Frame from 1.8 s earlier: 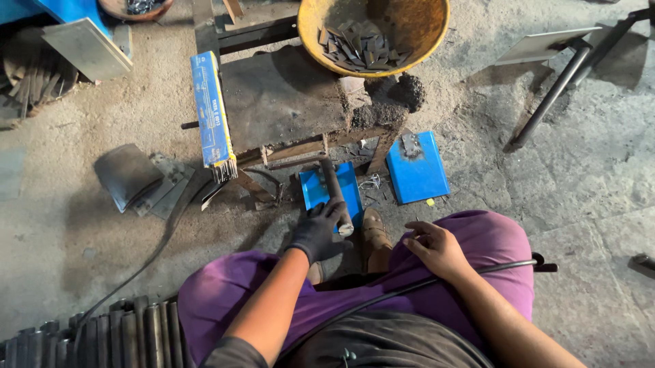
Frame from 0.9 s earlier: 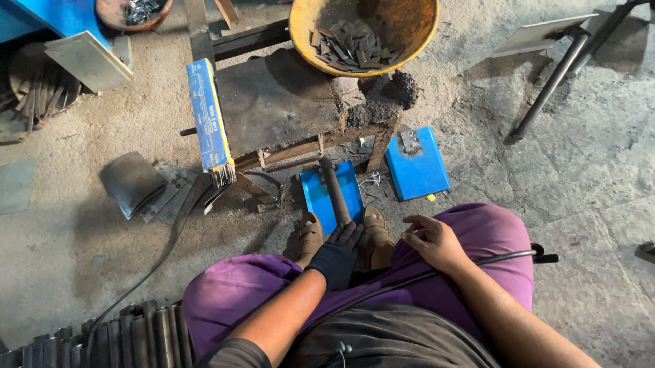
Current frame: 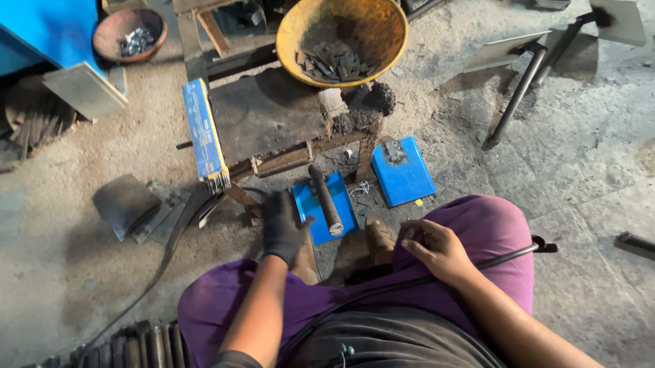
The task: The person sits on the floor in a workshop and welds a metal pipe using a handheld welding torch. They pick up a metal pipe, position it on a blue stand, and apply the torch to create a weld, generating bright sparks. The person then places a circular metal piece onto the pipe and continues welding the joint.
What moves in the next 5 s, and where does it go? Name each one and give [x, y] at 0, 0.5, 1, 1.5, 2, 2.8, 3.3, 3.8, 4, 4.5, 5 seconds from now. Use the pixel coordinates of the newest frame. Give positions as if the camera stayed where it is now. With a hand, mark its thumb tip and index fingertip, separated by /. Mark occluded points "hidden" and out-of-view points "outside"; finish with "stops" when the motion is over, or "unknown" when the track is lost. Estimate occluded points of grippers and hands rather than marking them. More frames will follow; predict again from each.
metal pipe with attached blue tray: [324, 203] [324, 203] [326, 196] [324, 193] [325, 200] [321, 203] [324, 218] [270, 158] [272, 160] [264, 161] [247, 166]
left hand: [312, 219]/[279, 188] [305, 224]/[285, 200] [359, 272]/[363, 228] [350, 245]/[357, 214] [330, 236]/[336, 214] [300, 154]/[290, 149] [266, 127]/[252, 66] [269, 134]/[270, 96] [277, 138]/[274, 101] [286, 118]/[268, 86] [251, 127]/[230, 106]
right hand: [406, 244]/[402, 228] [402, 233]/[400, 220] [400, 234]/[397, 219] [398, 232]/[397, 218] [402, 227]/[399, 220] [451, 209]/[441, 207] [449, 204]/[443, 200] [440, 209]/[435, 205] [436, 211]/[432, 206] [379, 205]/[381, 193] [303, 182]/[311, 145]

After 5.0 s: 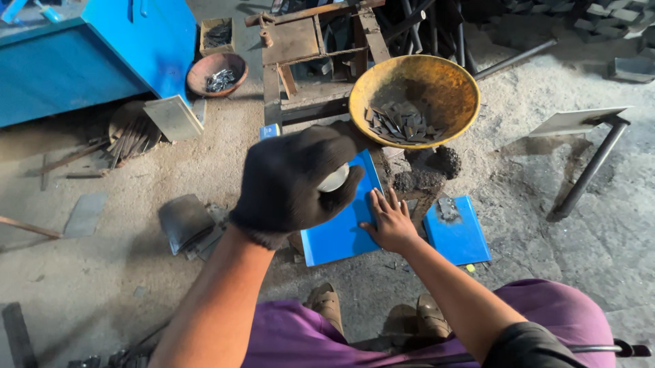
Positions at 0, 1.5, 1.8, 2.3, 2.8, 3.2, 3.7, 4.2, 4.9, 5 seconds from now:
metal pipe with attached blue tray: [333, 204] [341, 179] stops
small flat metal piece: hidden hidden hidden hidden [413, 128] [365, 225] [345, 235] [341, 235] [333, 193] [330, 186]
black welding electrode holder with cable: [628, 350] hidden hidden hidden hidden hidden hidden hidden [472, 152] [432, 160]
left hand: [361, 171]/[351, 151] [280, 205]/[279, 210] [293, 206]/[290, 211] [290, 207]/[287, 214] [303, 208]/[302, 203] [360, 229]/[362, 227] [349, 243]/[349, 242] [347, 246]/[346, 240] [337, 201]/[331, 200] [333, 190]/[329, 191]
right hand: [361, 227]/[373, 192] [426, 157]/[428, 152] [402, 131]/[402, 128] [400, 128]/[397, 123] [403, 134]/[406, 127] [374, 232]/[377, 221] [506, 283]/[506, 263] [594, 301]/[615, 293] [496, 142]/[465, 146] [453, 150]/[425, 160]

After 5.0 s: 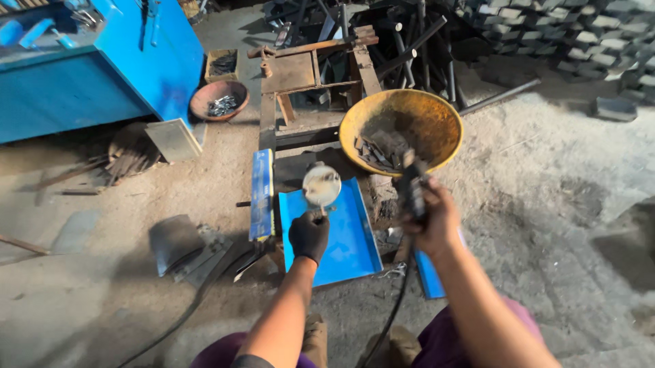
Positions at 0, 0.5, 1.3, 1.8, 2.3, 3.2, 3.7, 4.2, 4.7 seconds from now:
black welding electrode holder with cable: [412, 189] [375, 210] [372, 206] [370, 208] [365, 217] [362, 209] [364, 209] [361, 205] [355, 205]
left hand: [325, 216]/[321, 217] [326, 203]/[321, 208] [327, 198]/[326, 203] [323, 195]/[325, 203] [326, 201]/[324, 204] [324, 205]/[320, 201] stops
right hand: [434, 179]/[409, 189] [383, 199]/[373, 211] [379, 205]/[361, 213] [378, 206]/[360, 212] [371, 208]/[364, 222] [361, 206]/[356, 212] [363, 207]/[358, 215] [348, 215]/[359, 204] [340, 229]/[365, 204]

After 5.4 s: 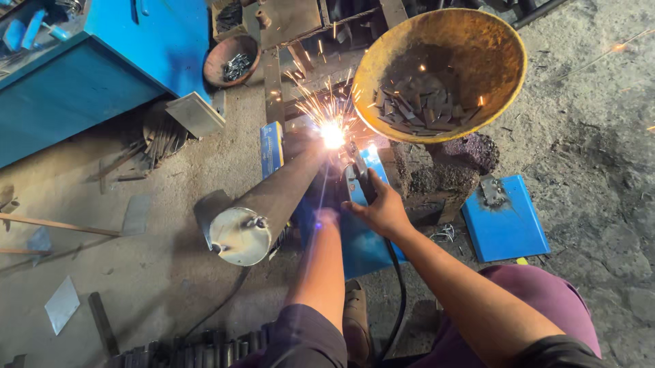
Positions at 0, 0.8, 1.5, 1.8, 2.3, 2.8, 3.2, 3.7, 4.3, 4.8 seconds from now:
metal pipe with attached blue tray: [309, 186] [309, 186] [309, 186] [309, 186] [309, 186] [309, 186] [323, 198] [301, 215] [313, 213] [309, 212]
black welding electrode holder with cable: [362, 178] [367, 187] [364, 188] [364, 188] [379, 176] [402, 169] [405, 168] [373, 183] [373, 188] [371, 183]
left hand: [335, 166]/[331, 162] [338, 165]/[329, 167] [337, 165]/[331, 164] [337, 166]/[331, 165] [336, 165]/[332, 166] [336, 162]/[326, 155] [302, 164]/[304, 151] [323, 176]/[321, 157] [333, 177]/[331, 153] [328, 179]/[331, 153]
right hand: [345, 205]/[370, 170] [366, 185]/[360, 188] [362, 187]/[358, 191] [361, 186]/[356, 191] [374, 175]/[370, 183] [408, 163]/[400, 178] [400, 174]/[403, 169] [364, 208]/[383, 180] [359, 209]/[380, 179] [360, 210]/[378, 181]

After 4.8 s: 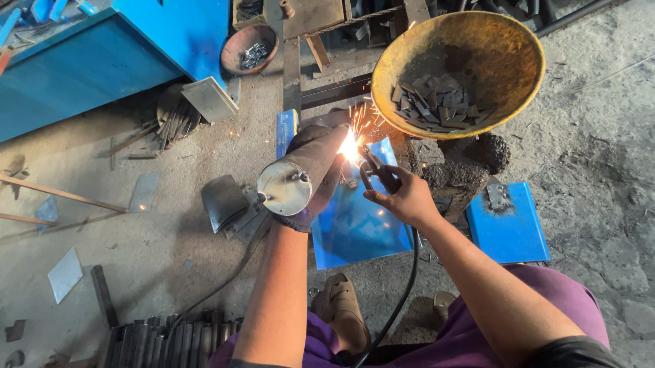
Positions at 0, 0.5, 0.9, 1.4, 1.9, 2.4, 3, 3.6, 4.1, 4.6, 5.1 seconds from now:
left hand: [341, 158]/[345, 133] [341, 144]/[341, 145] [315, 165]/[315, 163] [306, 165]/[306, 163] [304, 164]/[302, 161] [278, 165]/[272, 163] [260, 201]/[257, 206] [263, 203]/[260, 208] [270, 202]/[268, 206] [289, 168]/[286, 166] [325, 161]/[322, 153]

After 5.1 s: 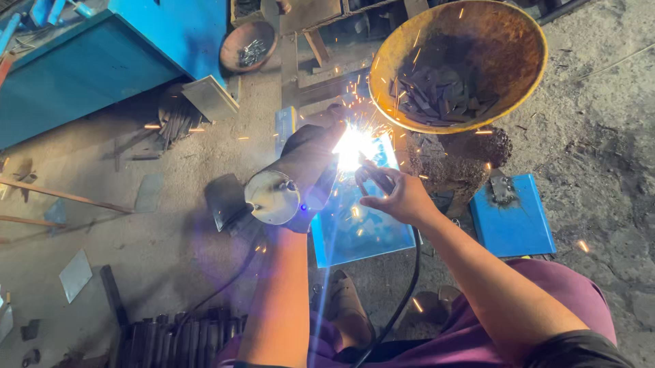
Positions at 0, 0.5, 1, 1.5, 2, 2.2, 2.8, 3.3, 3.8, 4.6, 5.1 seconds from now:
metal pipe with attached blue tray: [320, 175] [319, 174] [318, 175] [317, 175] [321, 174] [322, 174] [322, 174] [324, 164] [328, 158] stops
black welding electrode holder with cable: [376, 177] [374, 176] [372, 176] [373, 177] [377, 168] [377, 169] [375, 176] [397, 153] [376, 166] [366, 167] [368, 164]
left hand: [320, 158]/[317, 150] [329, 159]/[324, 146] [337, 159]/[336, 140] [334, 157]/[329, 140] [343, 151]/[331, 130] [347, 151]/[340, 130] [346, 153]/[343, 134] [336, 149]/[334, 131] [341, 147]/[336, 132] [344, 152]/[339, 138] [346, 149]/[337, 132]
right hand: [362, 205]/[377, 172] [362, 203]/[375, 173] [361, 204]/[375, 173] [359, 202]/[376, 171] [369, 188]/[384, 167] [368, 191]/[384, 169] [364, 195]/[374, 169] [403, 143]/[394, 156] [392, 144]/[372, 161] [377, 147]/[363, 159] [381, 143]/[366, 159]

